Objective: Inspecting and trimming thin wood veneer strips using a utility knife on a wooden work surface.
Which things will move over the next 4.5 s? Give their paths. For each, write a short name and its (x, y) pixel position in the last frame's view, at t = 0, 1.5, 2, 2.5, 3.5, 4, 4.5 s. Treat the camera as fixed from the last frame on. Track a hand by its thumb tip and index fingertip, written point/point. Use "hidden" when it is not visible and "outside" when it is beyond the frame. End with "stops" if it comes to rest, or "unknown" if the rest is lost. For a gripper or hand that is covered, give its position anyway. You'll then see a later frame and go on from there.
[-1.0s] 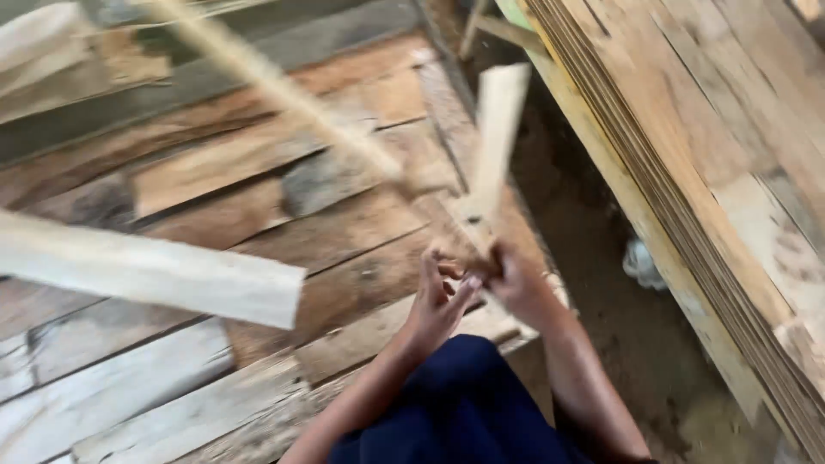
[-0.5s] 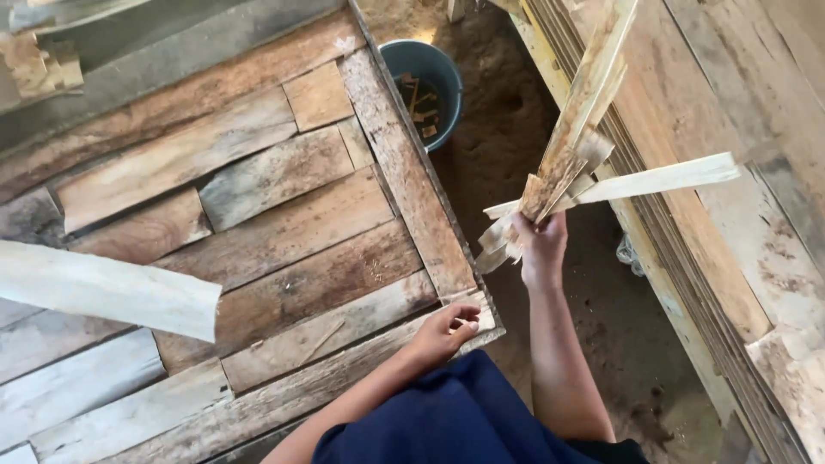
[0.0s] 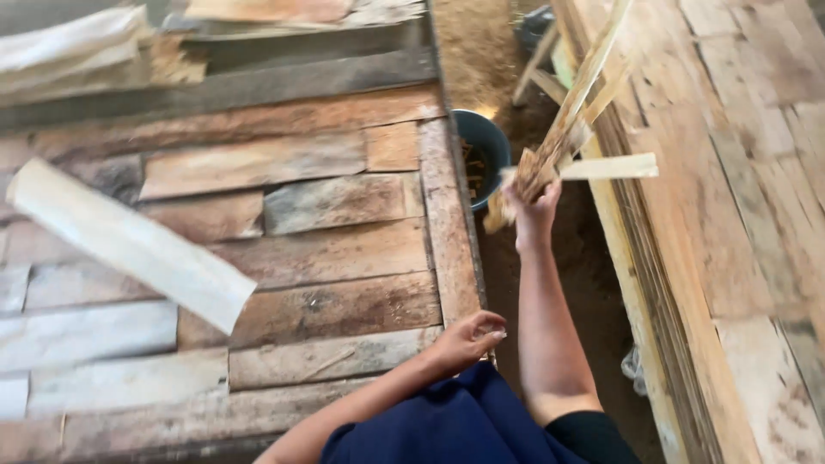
wide pale veneer sheet: (132, 245) (184, 248) (121, 214) (72, 55) hidden hidden hidden
left hand: (501, 335)/(506, 321) (7, 300)/(19, 310) outside outside outside outside outside
right hand: (503, 182)/(559, 177) (235, 260)/(234, 251) outside outside outside outside/(2, 353) (101, 304)/(103, 297)

